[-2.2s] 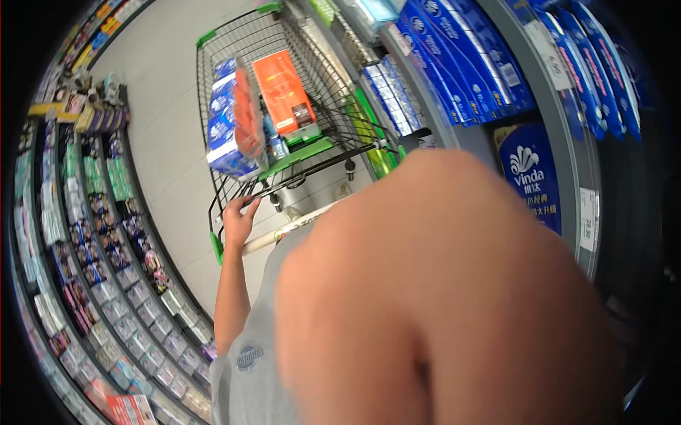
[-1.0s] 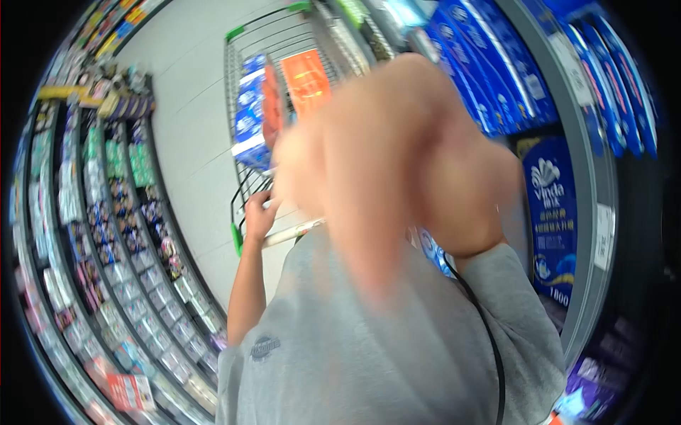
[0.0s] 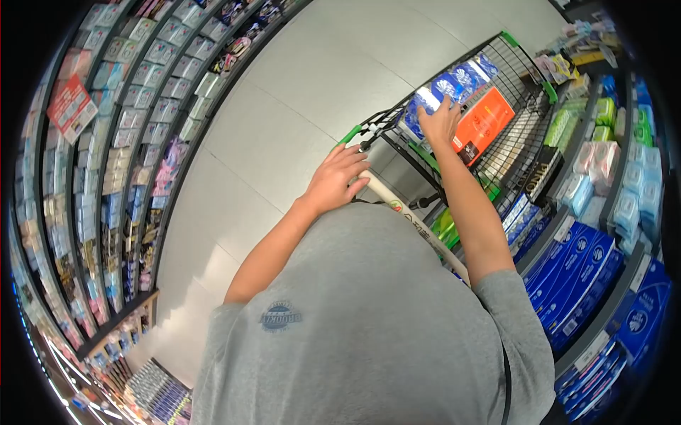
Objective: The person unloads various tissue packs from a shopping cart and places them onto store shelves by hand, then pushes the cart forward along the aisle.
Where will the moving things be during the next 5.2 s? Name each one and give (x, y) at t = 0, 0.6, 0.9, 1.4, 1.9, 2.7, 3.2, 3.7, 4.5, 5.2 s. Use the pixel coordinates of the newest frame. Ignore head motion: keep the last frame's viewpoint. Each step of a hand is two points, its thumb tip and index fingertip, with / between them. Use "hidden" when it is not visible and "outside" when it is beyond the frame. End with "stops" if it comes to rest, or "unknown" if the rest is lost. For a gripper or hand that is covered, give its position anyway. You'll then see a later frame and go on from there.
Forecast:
wire shopping cart with green trim: (463, 143) (460, 131) (466, 131) (449, 132) (436, 143) (481, 293) stops
blue Vinda toilet roll pack: (447, 96) (449, 96) (456, 103) (458, 109) (513, 129) (523, 297) (466, 285) (432, 342) (461, 364) (459, 366)
left hand: (367, 178)/(368, 165) (362, 183)/(370, 164) (363, 183)/(371, 165) (356, 181)/(363, 165) (357, 173)/(362, 162) (468, 236)/(470, 243) (490, 225)/(495, 240) (466, 337)/(466, 341) (482, 373)/(479, 374) (451, 365)/(455, 359)
right hand: (419, 107)/(448, 95) (419, 93)/(447, 92) (429, 102)/(469, 115) (450, 114)/(473, 126) (559, 110)/(560, 118) unknown

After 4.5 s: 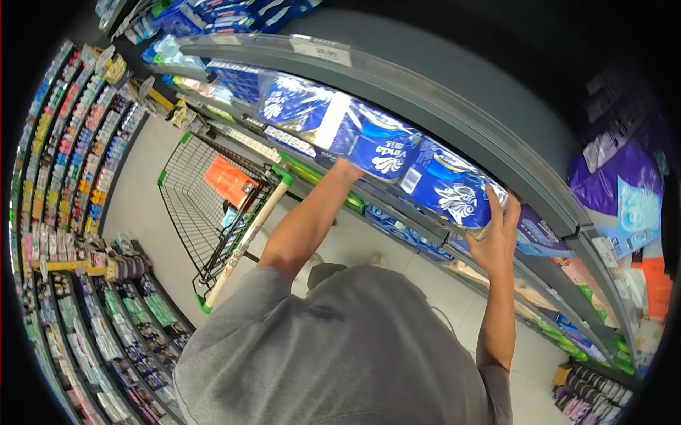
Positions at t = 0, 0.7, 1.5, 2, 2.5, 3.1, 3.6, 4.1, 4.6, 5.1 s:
wire shopping cart with green trim: (218, 207) (218, 207) (218, 207) (194, 220) (176, 221) (180, 206) (188, 207) (201, 224) (219, 254) (245, 286)
blue Vinda toilet roll pack: (381, 147) (400, 142) (405, 145) (404, 132) stops
left hand: (369, 117)/(382, 116) (363, 169)/(369, 162) (268, 260)/(272, 256) (204, 285)/(199, 281) (217, 277)/(202, 267) (220, 275)/(205, 262) (224, 276)/(213, 265) (240, 295)/(225, 286) (270, 315)/(249, 306) (298, 326)/(278, 320)
right hand: (472, 232)/(488, 187) (484, 186)/(490, 183) (450, 153)/(462, 143) (297, 190)/(292, 180) (237, 214)/(243, 200) (243, 220)/(249, 204) (261, 222)/(249, 205) (274, 233)/(266, 218) (302, 251)/(291, 238) (325, 257)/(324, 247)

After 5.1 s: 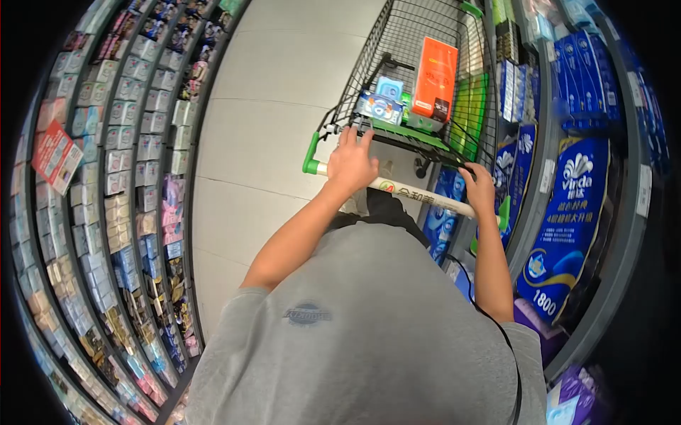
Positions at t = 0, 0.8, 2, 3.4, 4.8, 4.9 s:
wire shopping cart with green trim: (417, 85) (418, 126) (406, 130) (425, 118) (458, 104) (458, 104)
orange and white tissue pack: (434, 81) (434, 81) (433, 108) (504, 72) (655, 240) (647, 284)
left hand: (373, 159)/(370, 131) (364, 194)/(361, 169) (361, 197)/(360, 177) (391, 162)/(386, 135) unknown
right hand: (462, 170)/(467, 166) (456, 166)/(455, 159) (414, 161)/(417, 154) (621, 72)/(628, 92) (586, 390)/(601, 373) (578, 411)/(593, 396)

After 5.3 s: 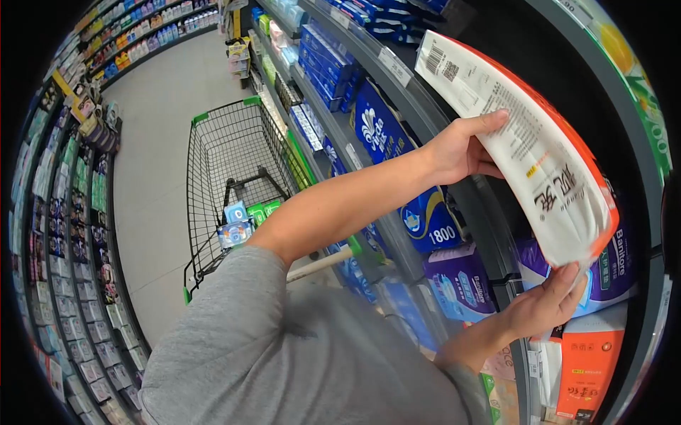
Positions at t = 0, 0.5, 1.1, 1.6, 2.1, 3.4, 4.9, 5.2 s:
wire shopping cart with green trim: (243, 181) (243, 181) (243, 181) (243, 181) (243, 181) (234, 194) (230, 186) (224, 188)
orange and white tissue pack: (521, 143) (503, 112) (486, 108) (477, 118) (483, 111) stops
left hand: (505, 109)/(520, 123) (521, 120)/(523, 132) (529, 150)/(521, 154) (487, 100)/(471, 72) (430, 90)/(434, 72) unknown
right hand: (574, 263)/(564, 265) (524, 174)/(550, 174) (441, 224)/(448, 218) (406, 226)/(408, 221) (376, 226)/(378, 218) (298, 229)/(305, 233) (286, 239)/(302, 233) (281, 238)/(300, 232)

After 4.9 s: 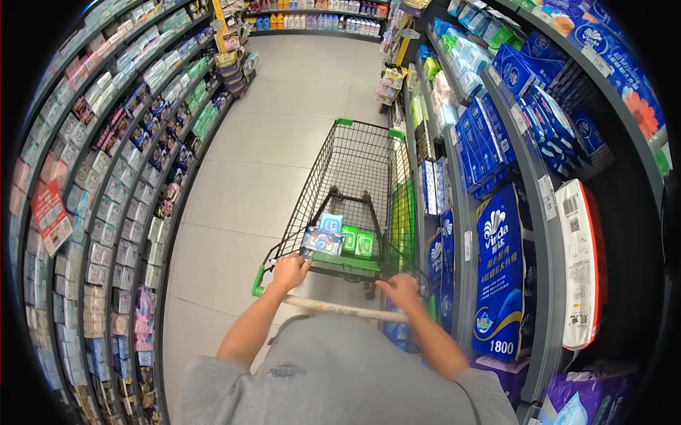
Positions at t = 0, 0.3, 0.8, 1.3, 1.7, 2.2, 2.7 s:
wire shopping cart with green trim: (349, 207) (333, 202) (309, 200) (315, 179) (347, 145) (351, 117) (350, 101)
left hand: (310, 261)/(303, 267) (305, 251)/(301, 257) (300, 244)/(292, 251) (308, 234)/(301, 243) (314, 210)/(310, 214) (315, 180)/(308, 184) (314, 159)/(307, 164)
right hand: (377, 285)/(391, 285) (373, 281)/(390, 285) (362, 273)/(378, 273) (364, 258)/(386, 264) (370, 223)/(390, 226) (364, 189)/(382, 193) (362, 164)/(380, 171)

